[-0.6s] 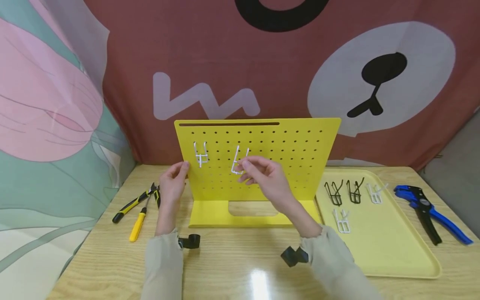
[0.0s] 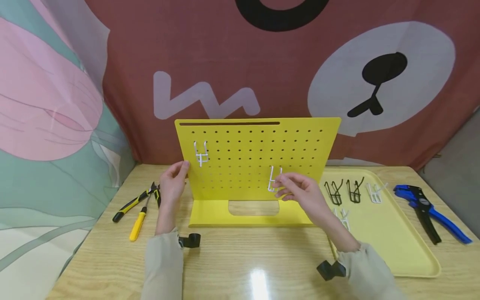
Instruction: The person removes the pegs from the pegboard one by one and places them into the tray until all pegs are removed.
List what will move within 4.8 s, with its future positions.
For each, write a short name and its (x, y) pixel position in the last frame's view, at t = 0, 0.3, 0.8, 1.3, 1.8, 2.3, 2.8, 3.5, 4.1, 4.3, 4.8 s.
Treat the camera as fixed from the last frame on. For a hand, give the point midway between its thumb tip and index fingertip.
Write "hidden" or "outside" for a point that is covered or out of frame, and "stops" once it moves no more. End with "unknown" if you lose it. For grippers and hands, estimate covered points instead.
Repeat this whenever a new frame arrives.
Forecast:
white wire peg hook: (275, 181) (293, 185) (324, 190) (357, 200) (366, 221) stops
right hand: (280, 179) (300, 184) (335, 187) (367, 195) (376, 212) (373, 212) (354, 189) (266, 177) (216, 169) (207, 165) (198, 163)

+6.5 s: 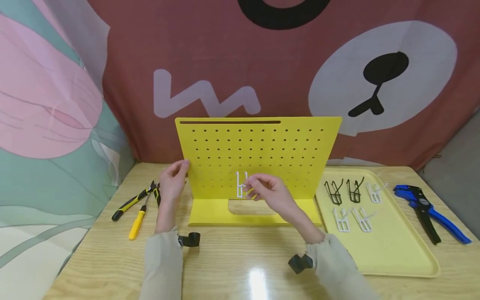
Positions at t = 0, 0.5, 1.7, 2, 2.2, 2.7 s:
white wire peg hook: (242, 185) (275, 188) (380, 195) (389, 208) (387, 216) (384, 220)
right hand: (248, 183) (284, 185) (392, 187) (398, 200) (398, 208) (395, 212)

